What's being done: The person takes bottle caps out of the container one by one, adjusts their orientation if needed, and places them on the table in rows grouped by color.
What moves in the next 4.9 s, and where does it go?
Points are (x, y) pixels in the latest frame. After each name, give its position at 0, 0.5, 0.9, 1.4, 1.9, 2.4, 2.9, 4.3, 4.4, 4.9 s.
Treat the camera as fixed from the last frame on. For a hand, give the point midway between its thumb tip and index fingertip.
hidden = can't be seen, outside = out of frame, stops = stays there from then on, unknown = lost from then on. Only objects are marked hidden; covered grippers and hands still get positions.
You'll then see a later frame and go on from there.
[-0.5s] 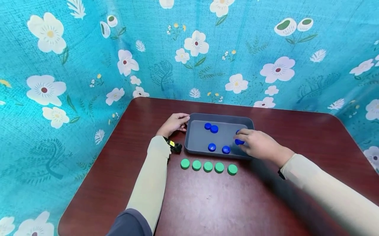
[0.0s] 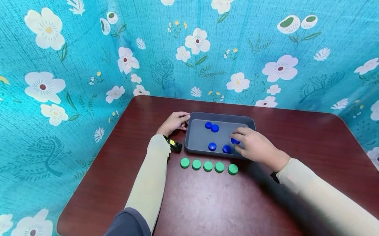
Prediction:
blue bottle cap: (235, 141) (229, 144) (225, 149) (215, 153) (209, 155) (201, 161) (196, 164) (182, 175) stops
right hand: (235, 142) (229, 145) (224, 149) (215, 153) (209, 156) (201, 162) (196, 164) (182, 175) stops

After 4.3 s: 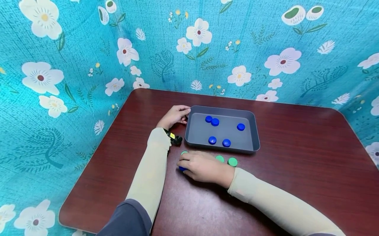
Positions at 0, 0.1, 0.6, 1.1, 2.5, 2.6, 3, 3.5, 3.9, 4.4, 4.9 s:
right hand: (183, 169) (183, 169) (183, 171) (183, 173) (183, 172) (183, 172) (183, 172) (186, 172) (191, 169) (199, 166) (206, 155)

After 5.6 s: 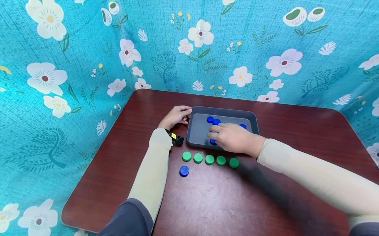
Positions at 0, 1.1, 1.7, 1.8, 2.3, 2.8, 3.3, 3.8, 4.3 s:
right hand: (214, 139) (215, 140) (215, 141) (215, 141) (216, 141) (216, 139) (215, 139) (215, 143) (211, 148)

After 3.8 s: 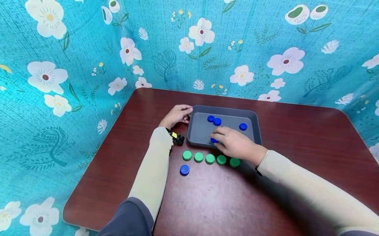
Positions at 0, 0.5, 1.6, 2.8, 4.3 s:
blue bottle cap: (214, 140) (210, 146) (204, 154) (199, 167) (197, 172)
right hand: (215, 142) (212, 148) (206, 156) (200, 168) (198, 173)

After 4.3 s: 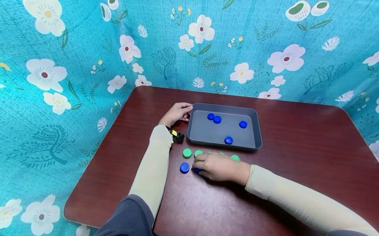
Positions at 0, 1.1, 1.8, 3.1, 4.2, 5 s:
right hand: (198, 171) (198, 172) (199, 173) (209, 163) (219, 148) (223, 140)

